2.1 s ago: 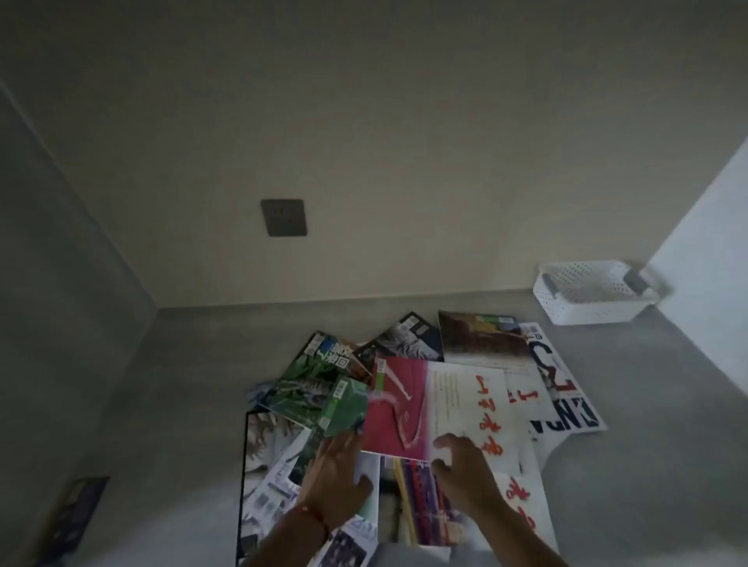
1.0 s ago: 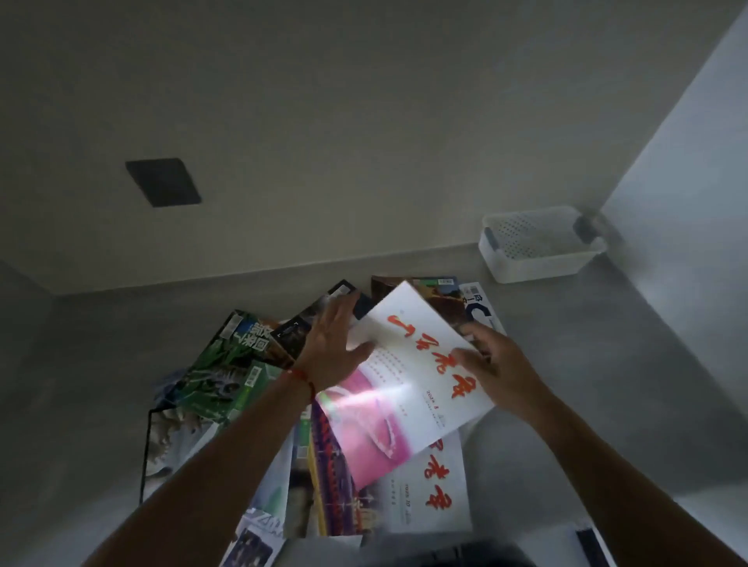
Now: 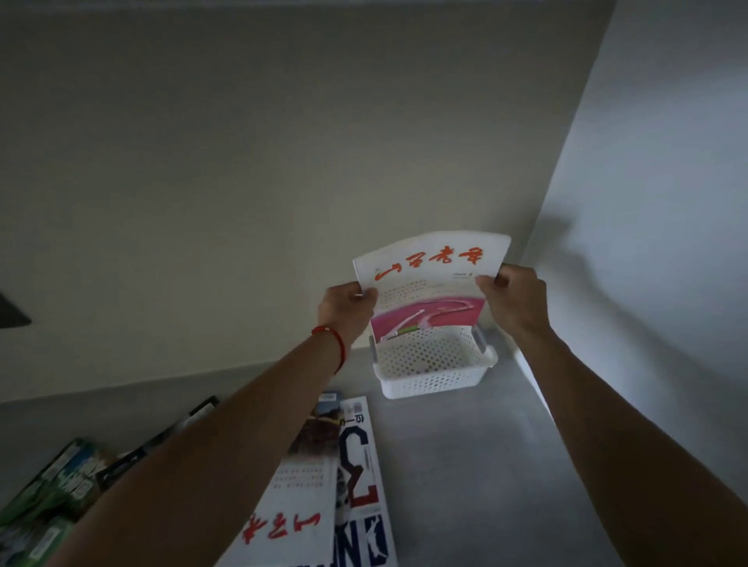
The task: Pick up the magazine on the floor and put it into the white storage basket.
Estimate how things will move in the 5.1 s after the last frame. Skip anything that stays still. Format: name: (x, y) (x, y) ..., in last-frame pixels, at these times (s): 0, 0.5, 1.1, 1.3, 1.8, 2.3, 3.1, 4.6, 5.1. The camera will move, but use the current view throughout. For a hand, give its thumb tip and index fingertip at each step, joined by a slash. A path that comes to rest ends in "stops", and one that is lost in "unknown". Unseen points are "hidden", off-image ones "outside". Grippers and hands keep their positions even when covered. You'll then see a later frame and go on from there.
white magazine with brown picture: (298, 482) (298, 482) (298, 482) (298, 482) (298, 482) (269, 476) (338, 425) (426, 302) (426, 297)
left hand: (373, 291)/(377, 292) (382, 295)/(380, 296) (390, 305)/(373, 293) (391, 314)/(379, 292) (292, 443)/(303, 428) outside/(243, 526) (301, 389)/(309, 384) (394, 304)/(390, 300) (385, 320)/(374, 298)
right hand: (483, 275)/(482, 276) (480, 290)/(473, 288) (467, 306)/(462, 284) (453, 302)/(457, 286) (362, 435)/(360, 444) (315, 545)/(322, 536) (364, 376)/(377, 348) (475, 286)/(471, 288) (469, 309)/(466, 291)

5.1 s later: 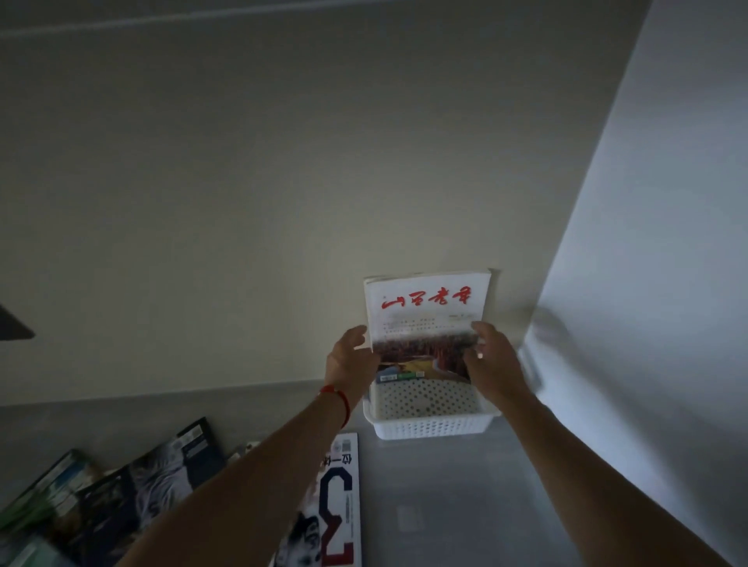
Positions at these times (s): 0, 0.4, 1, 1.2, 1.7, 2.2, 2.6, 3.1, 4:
white magazine with purple picture: outside outside outside outside outside (394, 382) (432, 337) (434, 342) (386, 361)
white NBA magazine: (325, 514) (325, 514) (325, 514) (325, 514) (325, 514) (325, 514) (325, 514) (325, 514) (306, 525)
left hand: (373, 356)/(365, 329) (271, 490)/(286, 469) outside outside (193, 511)/(198, 507) (323, 368)/(322, 385) (368, 340)/(377, 341) (385, 347)/(391, 343) outside/(259, 555)
right hand: (471, 350)/(469, 327) (345, 468)/(351, 480) outside outside (331, 549)/(352, 531) (479, 348)/(482, 356) (489, 314)/(491, 322) (487, 329)/(481, 322) outside

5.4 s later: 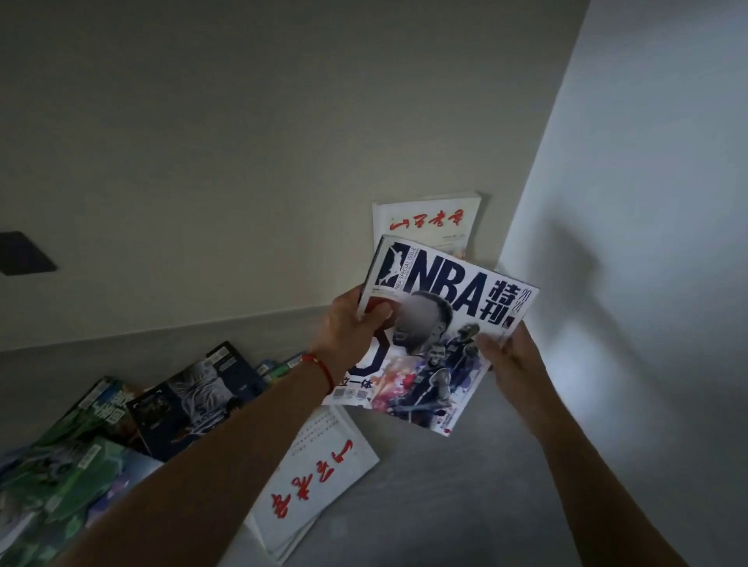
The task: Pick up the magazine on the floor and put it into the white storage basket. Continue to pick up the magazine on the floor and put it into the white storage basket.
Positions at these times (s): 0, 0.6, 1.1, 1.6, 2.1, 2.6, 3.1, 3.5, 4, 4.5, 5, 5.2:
white NBA magazine: (429, 337) (439, 226) (430, 232) (429, 251) stops
white magazine with brown picture: (306, 456) (306, 456) (306, 456) (306, 456) (306, 456) (306, 456) (232, 455) (270, 428) (378, 351) (449, 240) (440, 240) (435, 245)
left hand: (386, 307)/(388, 299) (388, 235)/(383, 232) (383, 237)/(382, 238) (391, 245)/(378, 245) (378, 268)/(373, 256) (265, 435)/(278, 413) (231, 515)/(248, 462) (268, 440)/(274, 410) (361, 320)/(363, 308) (388, 242)/(387, 228) (386, 244)/(393, 243) (384, 244)/(384, 247)
right hand: (482, 334)/(480, 319) (474, 210)/(474, 211) (467, 218)/(466, 214) (469, 240)/(466, 240) (454, 250)/(466, 232) (350, 409)/(349, 390) (342, 447)/(360, 433) (385, 396)/(383, 399) (454, 295)/(458, 280) (479, 251)/(482, 241) (466, 244)/(469, 243) (464, 245)/(466, 249)

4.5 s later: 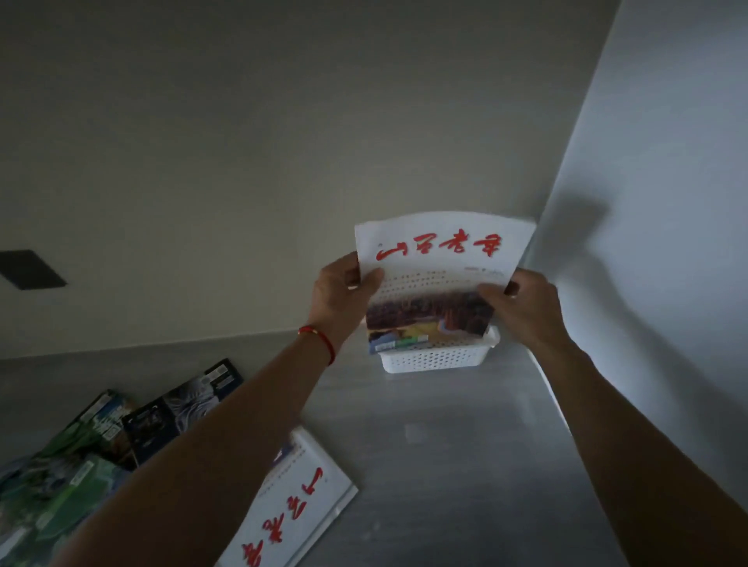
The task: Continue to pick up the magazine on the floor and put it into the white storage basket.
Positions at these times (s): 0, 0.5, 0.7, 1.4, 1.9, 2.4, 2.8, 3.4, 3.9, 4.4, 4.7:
white magazine with brown picture: (284, 497) (284, 497) (284, 497) (284, 497) (284, 497) (284, 497) (317, 481) (399, 419) (445, 279) (432, 271) (431, 285)
left hand: (378, 275)/(379, 260) (386, 271)/(392, 270) (385, 270)/(385, 272) (389, 289)/(371, 275) (315, 413)/(325, 392) (253, 541)/(257, 481) (256, 533)/(255, 478) (340, 384)/(353, 374) (381, 282)/(391, 264) (383, 273)/(389, 273) (384, 282)/(389, 285)
right hand: (482, 286)/(487, 274) (475, 272)/(479, 270) (473, 273)/(475, 276) (474, 295)/(480, 266) (379, 424)/(378, 421) (321, 487)/(336, 463) (361, 469)/(359, 467) (437, 359)/(435, 343) (500, 283)/(506, 274) (480, 265)/(482, 270) (481, 277)/(479, 280)

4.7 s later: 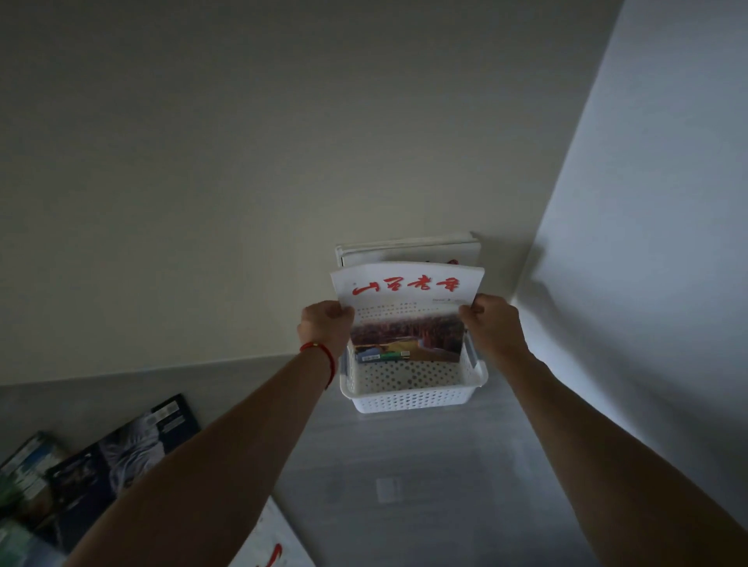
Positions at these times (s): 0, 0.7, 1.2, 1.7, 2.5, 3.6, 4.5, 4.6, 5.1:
white magazine with green lotus picture: (269, 540) (269, 540) (269, 540) (261, 545) (355, 472) (414, 310) (412, 303) stops
left hand: (350, 312)/(355, 317) (322, 381)/(326, 364) outside/(208, 529) outside (268, 441)/(279, 435) (355, 305)/(350, 298) (213, 540)/(225, 502) outside/(157, 552) outside
right hand: (466, 306)/(464, 308) (467, 356)/(459, 331) (329, 543)/(330, 513) outside (333, 457)/(349, 444) (467, 307)/(468, 299) (338, 460)/(334, 451) (278, 519)/(274, 509) outside

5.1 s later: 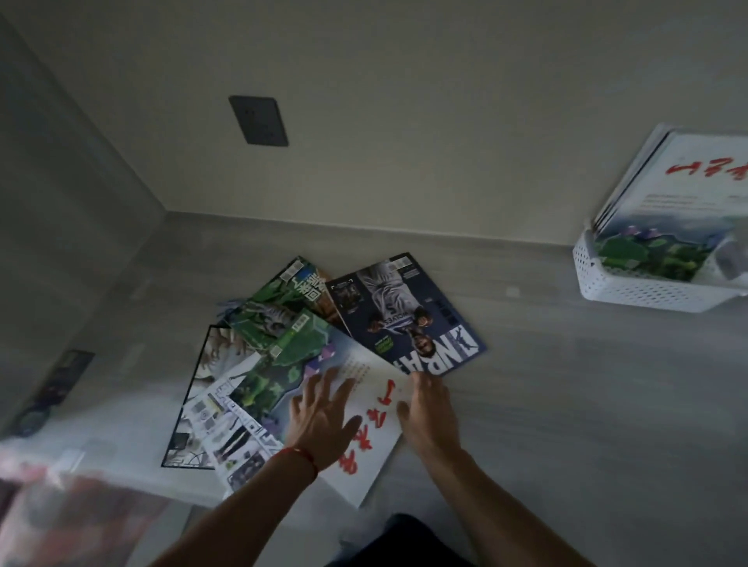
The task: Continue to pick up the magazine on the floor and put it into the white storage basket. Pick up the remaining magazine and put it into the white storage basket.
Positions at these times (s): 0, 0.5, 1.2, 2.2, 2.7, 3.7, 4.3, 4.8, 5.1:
white magazine with green lotus picture: (321, 400) (388, 385) (717, 264) (695, 214) stops
dark blue NBA magazine: (403, 319) (403, 319) (403, 319) (403, 319) (403, 319) (403, 319) (403, 319) (405, 327) (443, 310)
left hand: (360, 418)/(351, 374) (416, 334)/(421, 319) (648, 218)/(652, 218) (643, 191)/(629, 188) (631, 183)/(633, 182) (630, 219)/(622, 201) (390, 359)/(393, 336) (365, 394)/(372, 350) (406, 301)/(408, 258)
right hand: (400, 401)/(414, 372) (446, 332)/(446, 326) outside outside outside outside (490, 355)/(483, 346) (468, 341)/(474, 340) (502, 306)/(495, 301)

